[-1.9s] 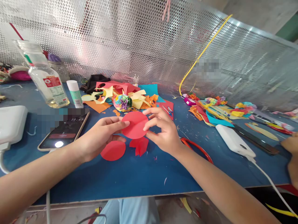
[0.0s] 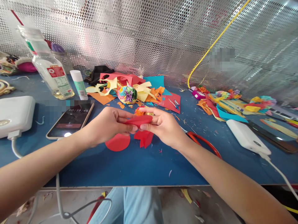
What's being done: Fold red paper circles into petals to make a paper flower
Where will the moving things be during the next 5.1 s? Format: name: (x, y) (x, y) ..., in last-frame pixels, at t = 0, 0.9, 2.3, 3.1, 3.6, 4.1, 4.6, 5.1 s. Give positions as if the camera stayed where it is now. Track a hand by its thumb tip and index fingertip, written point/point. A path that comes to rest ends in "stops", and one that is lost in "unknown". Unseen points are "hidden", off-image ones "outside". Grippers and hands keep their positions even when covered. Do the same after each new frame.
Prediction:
red paper circle: (139, 121) (135, 124) (136, 128) (138, 123) (138, 124) (139, 121) (132, 125) (135, 125)
left hand: (138, 128)/(141, 120) (138, 124)/(137, 125) (140, 134)/(139, 136) (137, 122)/(142, 122) (138, 121)/(132, 121) (136, 122)/(137, 115) (137, 128)/(138, 122) (134, 121)/(131, 115)
right hand: (140, 125)/(139, 109) (147, 130)/(142, 135) (140, 127)/(140, 126) (147, 120)/(138, 110) (143, 124)/(147, 120) (147, 122)/(151, 107) (144, 129)/(141, 118) (140, 126)/(146, 108)

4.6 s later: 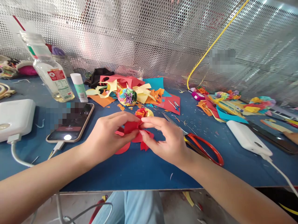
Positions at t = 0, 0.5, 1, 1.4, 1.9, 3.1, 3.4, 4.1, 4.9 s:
red paper circle: (133, 128) (135, 127) (133, 126) (136, 132) (136, 135) (141, 130) (140, 131) (143, 130) (147, 118)
red paper circle: (122, 147) (122, 147) (122, 147) (122, 147) (122, 147) (122, 147) (122, 147) (122, 147) (120, 142)
left hand: (138, 130)/(139, 124) (135, 123)/(131, 117) (137, 129)/(139, 120) (136, 129)/(140, 119) (138, 127)/(140, 128) (139, 125)/(141, 123) (139, 125)/(141, 124) (138, 125)/(142, 124) (132, 142)/(129, 123)
right hand: (145, 131)/(142, 121) (141, 129)/(146, 110) (145, 129)/(143, 115) (143, 127)/(144, 113) (142, 129)/(140, 116) (141, 127)/(140, 125) (142, 126)/(139, 125) (142, 127)/(138, 126) (148, 114)/(150, 113)

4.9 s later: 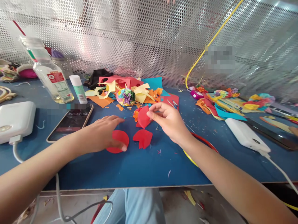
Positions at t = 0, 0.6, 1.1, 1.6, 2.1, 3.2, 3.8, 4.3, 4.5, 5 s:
red paper circle: (144, 117) (137, 124) (141, 136) (141, 136) (141, 136) hidden hidden hidden hidden hidden
red paper circle: (118, 141) (123, 126) (142, 122) (135, 121) (140, 124) (137, 125) (135, 131) (136, 130) (134, 127) (135, 123)
left hand: (130, 141)/(128, 123) (130, 129)/(127, 128) (137, 123)/(134, 118) (136, 118)/(136, 108) (140, 128)/(143, 123) (135, 125)/(141, 126) (137, 126)/(142, 126) (137, 131)/(139, 131) (136, 128)/(135, 122) (139, 132)/(138, 126)
right hand: (145, 114)/(148, 112) (137, 127)/(137, 123) (137, 126)/(138, 118) (138, 129)/(135, 123) (140, 122)/(141, 120) (144, 123)/(136, 108) (145, 126)/(130, 116) (146, 128)/(139, 137) (140, 132)/(138, 132) (141, 124)/(146, 125)

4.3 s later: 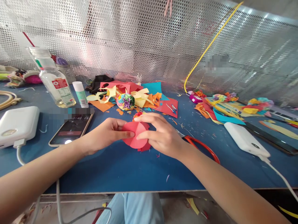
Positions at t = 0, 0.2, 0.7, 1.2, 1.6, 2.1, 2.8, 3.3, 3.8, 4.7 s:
red paper circle: (136, 134) (133, 131) (135, 128) (134, 132) stops
left hand: (136, 135)/(138, 135) (136, 132)/(134, 127) (139, 136)/(137, 130) (137, 131)/(136, 139) (138, 131)/(138, 141) (139, 141)/(138, 141) (138, 142)/(138, 141) (135, 140)/(132, 130) (131, 140)/(136, 126) (132, 128)/(135, 131)
right hand: (145, 132)/(138, 140) (139, 136)/(137, 136) (140, 128)/(145, 129) (139, 128)/(137, 127) (139, 129)/(137, 128) (138, 131)/(137, 130) (138, 132)/(135, 131) (134, 140)/(132, 126) (140, 133)/(143, 123) (148, 128)/(135, 122)

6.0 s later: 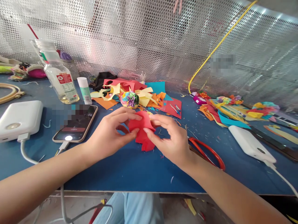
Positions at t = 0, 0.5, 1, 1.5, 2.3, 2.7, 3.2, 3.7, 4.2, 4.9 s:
red paper circle: (141, 124) (142, 125) (140, 131) (140, 138) (138, 127) (139, 128) (143, 128) (143, 130) (142, 132) (140, 134)
left hand: (138, 130)/(142, 122) (138, 133)/(143, 123) (137, 135)/(140, 133) (138, 135)/(143, 130) (141, 123)/(141, 125) (138, 126)/(138, 127) (143, 130)/(146, 129) (141, 128)/(145, 126) (141, 131)/(145, 129) (140, 128)/(144, 129)
right hand: (149, 129)/(150, 116) (149, 128)/(154, 113) (149, 130)/(149, 117) (144, 135)/(138, 127) (149, 123)/(143, 116) (143, 133)/(140, 122) (144, 130)/(144, 125) (145, 128)/(141, 125) (143, 129)/(139, 129) (141, 135)/(135, 124)

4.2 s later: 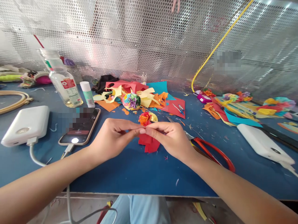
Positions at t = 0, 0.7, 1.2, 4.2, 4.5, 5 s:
red paper circle: (144, 134) (142, 136) (141, 140) (134, 120) (136, 123) (139, 127)
left hand: (143, 133)/(148, 130) (142, 130)/(146, 131) (146, 135)/(147, 136) (138, 120)/(139, 120) (141, 125)/(137, 123) (140, 123)/(139, 126)
right hand: (145, 130)/(141, 131) (143, 137)/(137, 126) (141, 141)/(136, 126) unknown

